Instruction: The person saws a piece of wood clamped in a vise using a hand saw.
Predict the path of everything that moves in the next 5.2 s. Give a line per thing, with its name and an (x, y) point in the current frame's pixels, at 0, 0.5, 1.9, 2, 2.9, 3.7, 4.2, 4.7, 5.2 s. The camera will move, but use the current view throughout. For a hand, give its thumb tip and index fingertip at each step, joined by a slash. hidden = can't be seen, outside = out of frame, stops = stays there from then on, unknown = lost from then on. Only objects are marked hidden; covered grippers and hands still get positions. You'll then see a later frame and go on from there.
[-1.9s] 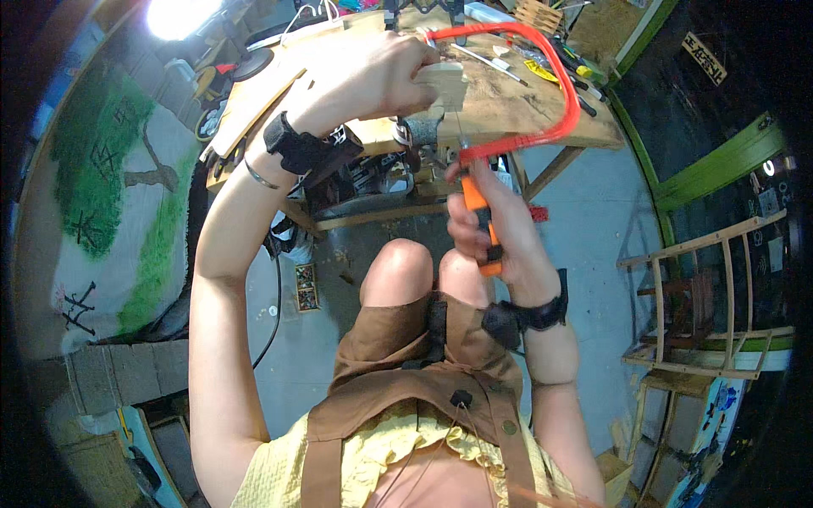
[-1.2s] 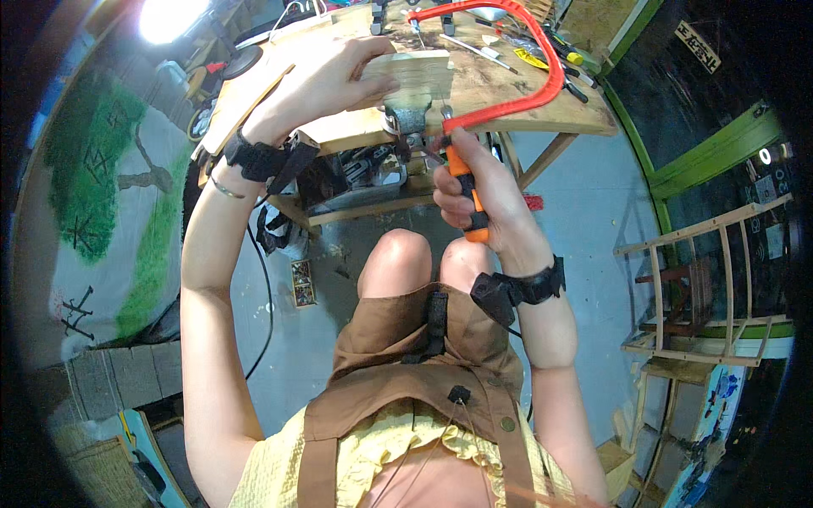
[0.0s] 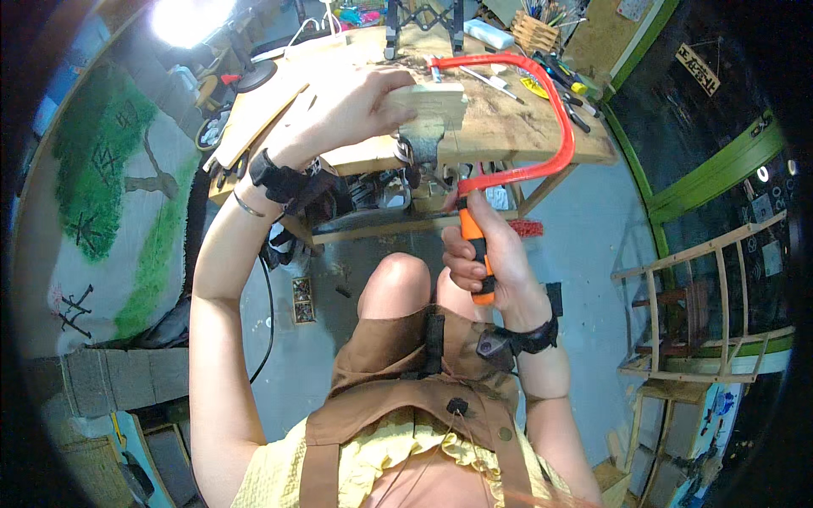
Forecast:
red coping saw with orange handle: (499, 178) (497, 145) (515, 181) (506, 162) (532, 178) (535, 182) (540, 185) (524, 181) (520, 173)
left hand: (419, 117)/(417, 88) (417, 120)/(419, 92) (418, 119)/(423, 95) (416, 115)/(417, 94) (391, 130)/(417, 91) (393, 129)/(421, 86) (394, 128)/(420, 85) (391, 127)/(417, 83) (391, 121)/(406, 82)
right hand: (479, 184)/(452, 203) (479, 162)/(456, 178) (507, 193)/(474, 203) (501, 181)/(470, 189) (529, 205)/(493, 222) (528, 212)/(503, 257) (529, 212)/(497, 233) (519, 210)/(489, 230) (497, 193)/(470, 209)

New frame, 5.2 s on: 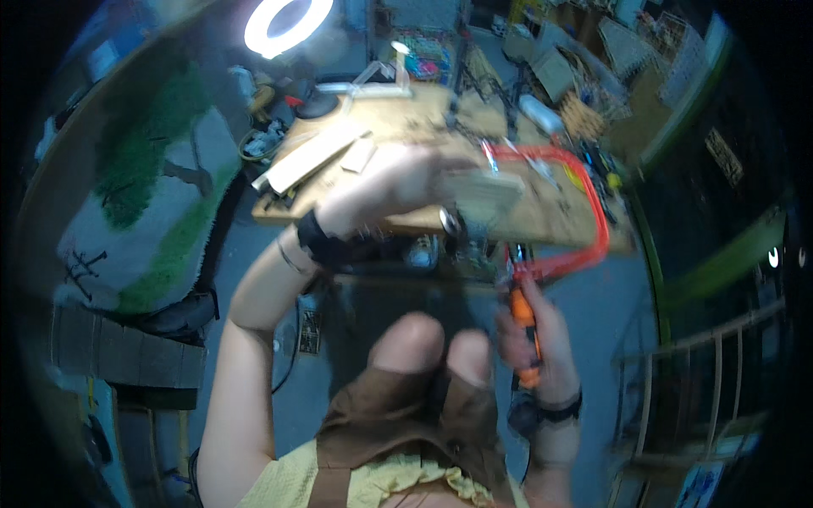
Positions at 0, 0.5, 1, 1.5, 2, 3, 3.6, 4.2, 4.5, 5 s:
red coping saw with orange handle: (554, 267) (539, 253) (535, 248) (533, 241) (535, 259) (536, 258) (533, 227) (543, 252) (543, 256) (538, 226)
left hand: (449, 197)/(471, 162) (453, 193)/(452, 162) (447, 184)/(449, 153) (447, 189)/(446, 159) (458, 189)/(459, 171) (446, 187)/(450, 154) (450, 189)/(452, 160) (455, 194)/(460, 158) (448, 186)/(457, 156) (450, 190)/(452, 159)
right hand: (530, 281)/(503, 293) (520, 259)/(490, 271) (518, 251)/(492, 263) (504, 242)/(479, 258) (512, 257)/(486, 266) (516, 259)/(488, 270) (513, 238)/(487, 254) (524, 258)/(500, 278) (520, 263)/(493, 277) (521, 236)/(496, 253)

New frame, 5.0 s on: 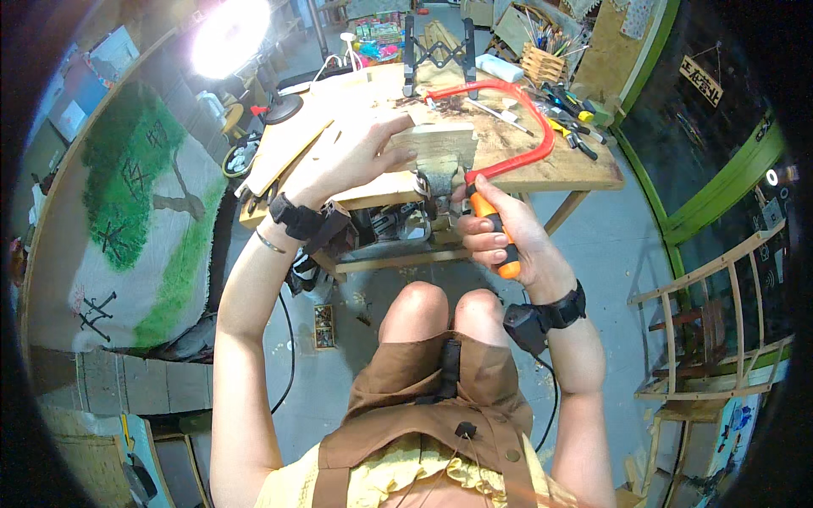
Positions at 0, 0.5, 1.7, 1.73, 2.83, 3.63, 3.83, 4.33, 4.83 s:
red coping saw with orange handle: (500, 168) (508, 206) (496, 174) (493, 168) (493, 172) (503, 199) (499, 178) (499, 193) (504, 188)
right hand: (486, 182)/(465, 203) (491, 207)/(473, 238) (485, 180)/(459, 200) (480, 175)/(453, 193) (480, 179)/(454, 200) (490, 213)/(467, 228) (488, 190)/(467, 204) (490, 201)/(465, 219) (490, 196)/(466, 213)

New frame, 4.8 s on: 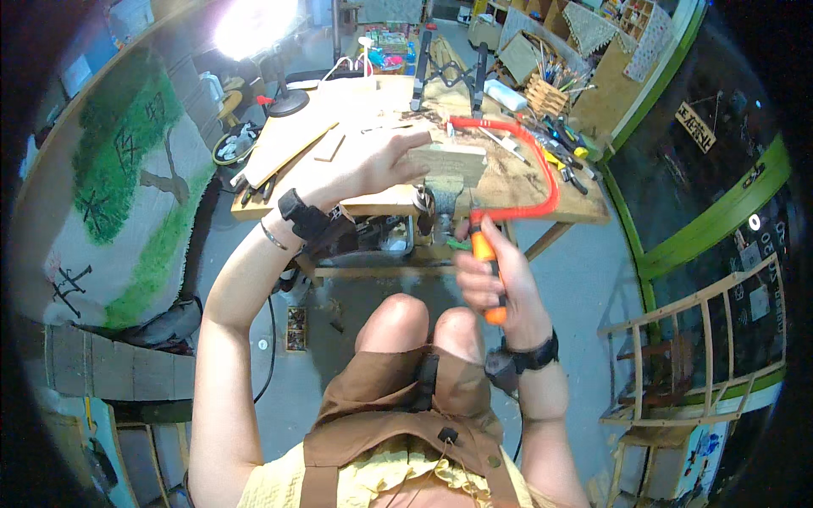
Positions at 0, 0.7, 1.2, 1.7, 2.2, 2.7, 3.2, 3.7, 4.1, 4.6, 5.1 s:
red coping saw with orange handle: (506, 213) (500, 206) (501, 201) (506, 216) (503, 198) (506, 222) (504, 198) (507, 220) (504, 213) (496, 194) (502, 216)
right hand: (490, 219)/(467, 233) (486, 213)/(462, 226) (490, 208)/(471, 223) (482, 227)/(462, 243) (484, 207)/(466, 223) (487, 231)/(467, 248) (486, 210)/(467, 226) (491, 234)/(470, 254) (483, 219)/(460, 239) (478, 200)/(457, 216) (489, 221)/(467, 238)

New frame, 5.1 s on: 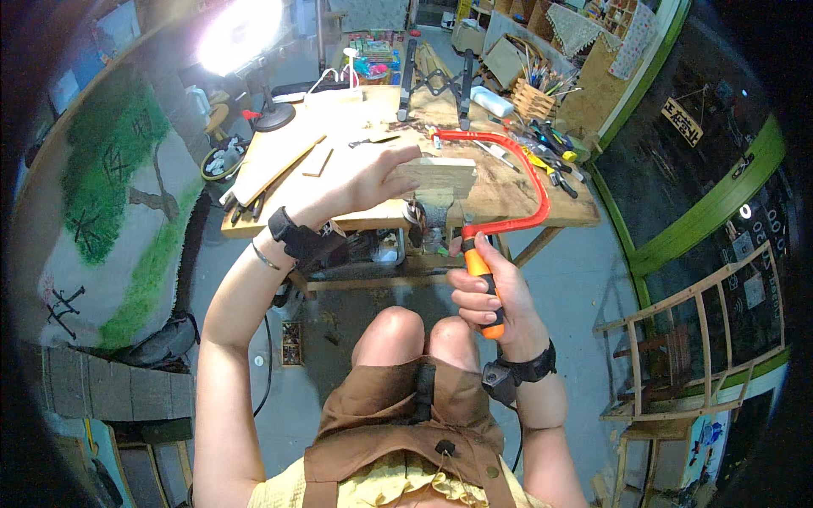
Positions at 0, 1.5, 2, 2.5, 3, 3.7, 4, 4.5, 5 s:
red coping saw with orange handle: (497, 226) (499, 226) (491, 212) (497, 230) (493, 203) (475, 207) (496, 219) (494, 222) (495, 232)
left hand: (417, 187)/(419, 155) (425, 185)/(428, 157) (418, 180)/(421, 161) (416, 186)/(418, 153) (417, 181)/(413, 148) (401, 188)/(398, 155) (418, 187)/(421, 154) (411, 187)/(420, 159) (413, 184)/(420, 152)
right hand: (484, 232)/(463, 250) (487, 232)/(466, 248) (478, 217)/(461, 234) (479, 233)/(454, 253) (474, 200)/(452, 230) (458, 201)/(449, 237) (475, 220)/(452, 236) (472, 227)/(451, 245) (472, 239)/(452, 259)

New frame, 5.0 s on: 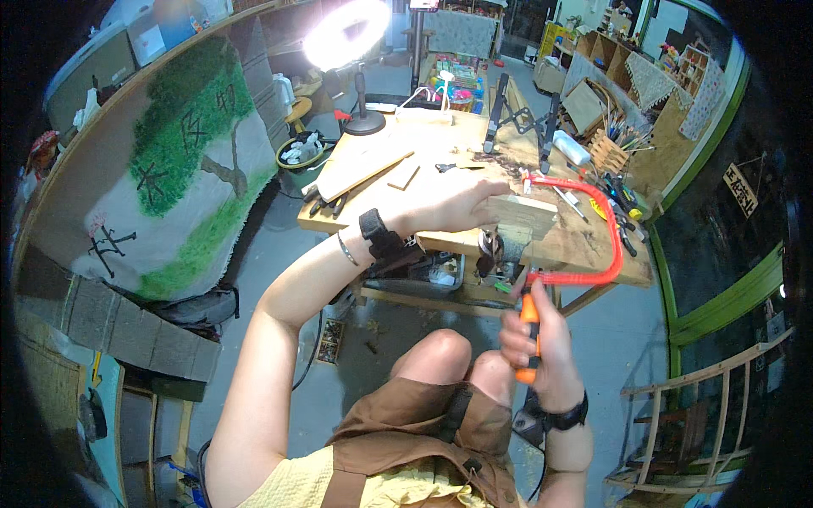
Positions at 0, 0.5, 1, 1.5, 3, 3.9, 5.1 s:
red coping saw with orange handle: (564, 278) (568, 253) (563, 281) (569, 252) (572, 271) (565, 248) (568, 284)
right hand: (542, 281)/(521, 296) (544, 252)/(525, 269) (538, 284)/(519, 300) (542, 249)/(524, 270) (545, 274)/(526, 293) (538, 251)/(522, 272) (544, 286)/(525, 305)

